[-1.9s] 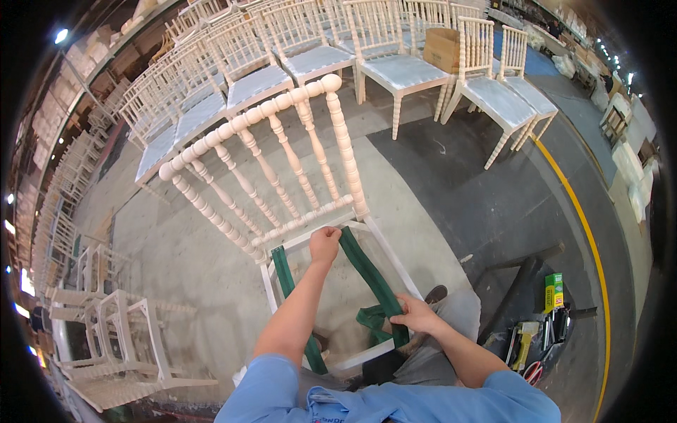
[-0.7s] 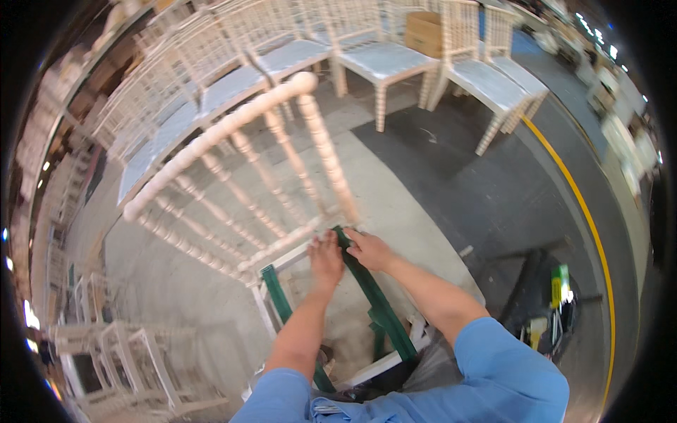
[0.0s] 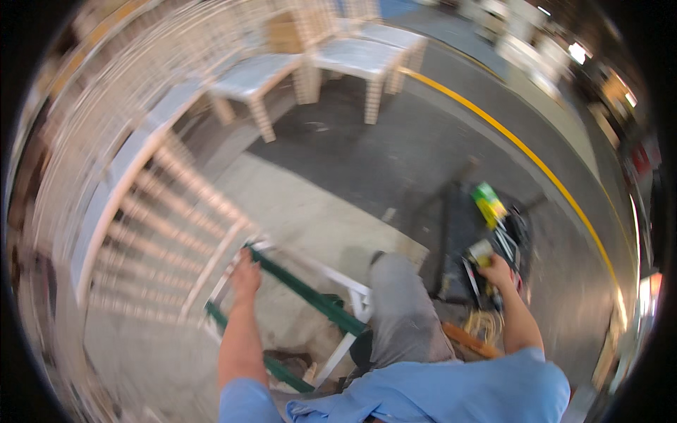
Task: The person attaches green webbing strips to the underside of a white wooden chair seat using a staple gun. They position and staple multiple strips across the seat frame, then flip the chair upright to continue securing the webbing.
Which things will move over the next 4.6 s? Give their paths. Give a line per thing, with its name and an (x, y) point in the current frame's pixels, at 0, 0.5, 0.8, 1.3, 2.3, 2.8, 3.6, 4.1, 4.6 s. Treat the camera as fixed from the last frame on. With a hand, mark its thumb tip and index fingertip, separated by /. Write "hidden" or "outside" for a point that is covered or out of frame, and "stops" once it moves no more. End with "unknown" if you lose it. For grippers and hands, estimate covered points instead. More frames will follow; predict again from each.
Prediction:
yellow pneumatic staple gun: (483, 260) (394, 241) (260, 254) (253, 255) (253, 258) (256, 257) (368, 233) (482, 264) (481, 265)
green webbing strip: (301, 291) (309, 287) (310, 284) (310, 284) (319, 279) (319, 278) (302, 283) (292, 295) (288, 290)
left hand: (259, 265)/(245, 248) (263, 264)/(249, 249) (266, 261)/(251, 247) (268, 260)/(253, 246) (280, 260)/(282, 261) (282, 260)/(283, 261) (328, 300)/(336, 294) (349, 333)/(356, 329) (339, 320)/(347, 313)
right hand: (476, 270)/(485, 258) (397, 238)/(393, 219) (260, 240)/(268, 238) (250, 246)/(258, 247) (248, 255)/(256, 254) (247, 254)/(257, 254) (352, 221)/(356, 217) (479, 245)/(478, 250) (469, 244)/(469, 238)

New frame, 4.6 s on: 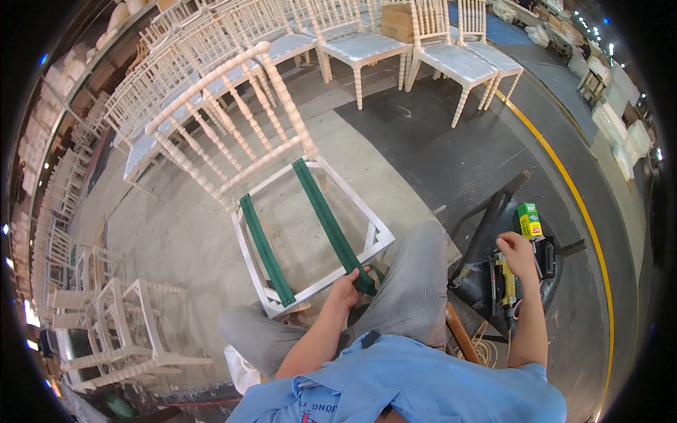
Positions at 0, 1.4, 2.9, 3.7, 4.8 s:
left hand: (356, 266)/(365, 265) (349, 277)/(353, 275) (343, 268)/(348, 272) (345, 269)/(350, 266) (379, 301)/(379, 291)
right hand: (499, 242)/(501, 238) (477, 254)/(474, 251) (478, 353)/(478, 356) (382, 244)/(381, 241) (342, 279)/(352, 282)

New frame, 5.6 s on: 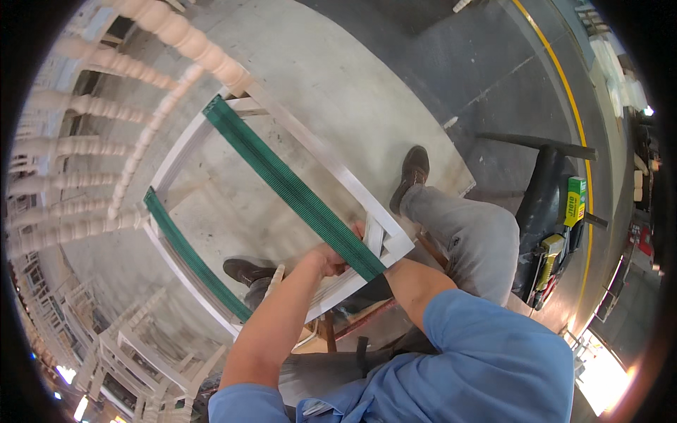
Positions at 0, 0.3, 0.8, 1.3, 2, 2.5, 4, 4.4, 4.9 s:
yellow pneumatic staple gun: (547, 262) (547, 262) (547, 262) (542, 262) (493, 305) (415, 289) (456, 379) (409, 398) (381, 402)
green webbing strip: (293, 190) (288, 191) (306, 166) (289, 147) (313, 130) (322, 128) (313, 140) (302, 140) (306, 137)
left hand: (362, 231)/(368, 250) (345, 218)/(363, 218) (354, 197)/(368, 201) (354, 167)/(365, 165) (373, 174)/(383, 177) (385, 184)/(391, 191) (405, 252)/(396, 249) (352, 208)/(360, 218) (350, 202)/(361, 205)
right hand: (348, 233)/(356, 220) (343, 222)/(353, 209) (393, 297)/(391, 277) (539, 266)/(548, 255) (475, 286)/(475, 265) (401, 259)/(412, 248) (437, 257)/(435, 247) (407, 257)/(412, 242) (395, 255)/(406, 234)

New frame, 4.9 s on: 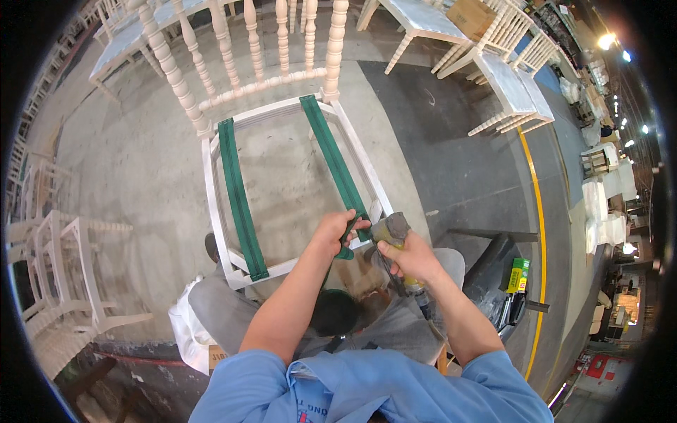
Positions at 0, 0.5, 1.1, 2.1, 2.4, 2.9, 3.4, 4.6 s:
yellow pneumatic staple gun: (394, 245) (415, 253) (491, 317) stops
red-handled scissors: hidden hidden (497, 351) (500, 354) (457, 258) (385, 236) (514, 298) (500, 369)
green webbing strip: (336, 167) (340, 167) (366, 191) (368, 180) (371, 179) (369, 176) (368, 195) (368, 195)
green webbing strip: hidden hidden hidden hidden hidden hidden (292, 258) (333, 281)
left hand: (354, 211)/(359, 218) (354, 211)/(360, 219) (365, 265)/(367, 266) (341, 215)/(346, 218) (343, 221)/(348, 222) (344, 224)/(347, 221) (287, 253)/(288, 248) (318, 260)/(324, 246)
right hand: (379, 244)/(386, 242) (397, 248)/(398, 243) (490, 297)/(478, 301) (493, 351)/(503, 345) (442, 270)/(451, 248) (388, 242)/(383, 229) (500, 287)/(511, 288) (341, 304)/(338, 294)

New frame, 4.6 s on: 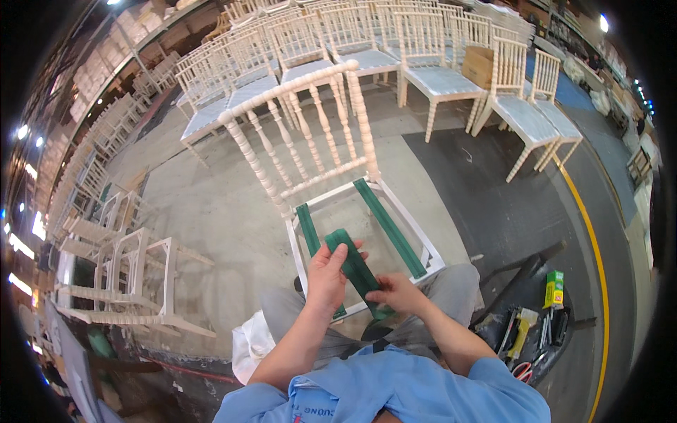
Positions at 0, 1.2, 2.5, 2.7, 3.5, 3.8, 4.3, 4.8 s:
yellow pneumatic staple gun: (520, 333) (520, 333) hidden hidden hidden (532, 332) (533, 331) (452, 213)
green webbing strip: (358, 272) (360, 275) (363, 253) stops
left hand: (343, 246)/(348, 240) (347, 261)/(348, 263) (341, 251)/(337, 240) (336, 228)/(331, 217) (341, 214)/(334, 200) stops
right hand: (366, 297)/(367, 293) (363, 257)/(362, 254) (336, 197)/(338, 197) (335, 197)/(337, 198) (502, 262)/(502, 264) (520, 340)/(528, 340) (522, 343)/(534, 332) (456, 210)/(459, 210)

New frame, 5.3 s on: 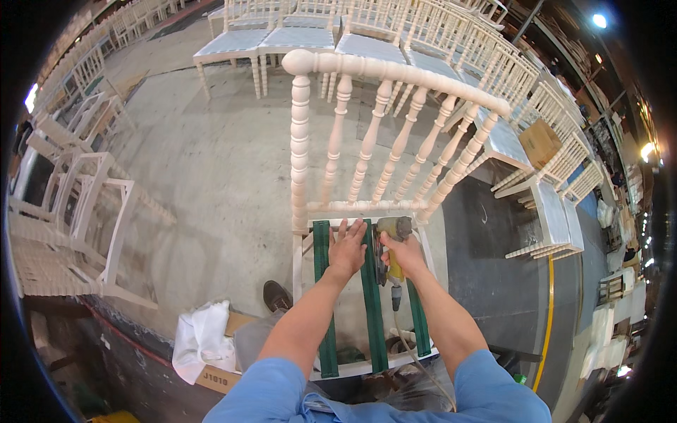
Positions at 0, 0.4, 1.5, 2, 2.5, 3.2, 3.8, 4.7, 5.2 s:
yellow pneumatic staple gun: (392, 243) (383, 238) (374, 239) (382, 242) (488, 300) (476, 417) (482, 417) stops
green webbing strip: (372, 298) (370, 301) (372, 300) (371, 301) (377, 287) (363, 285) (360, 291) (359, 270) (361, 273)
left hand: (363, 245)/(363, 222) (363, 247)/(364, 223) (361, 249)/(357, 249) (362, 249)/(357, 249) (383, 300)/(389, 304) (366, 342)/(372, 344) (365, 360)/(371, 365) (371, 347)/(349, 337) (370, 347)/(348, 339)
right hand: (381, 233)/(382, 235) (372, 228)/(374, 230) (364, 228)/(365, 236) (371, 230)/(373, 235) (481, 283)/(477, 281) (484, 401)/(475, 402) (403, 350)/(400, 349) (354, 346)/(359, 338) (372, 327)/(357, 334)

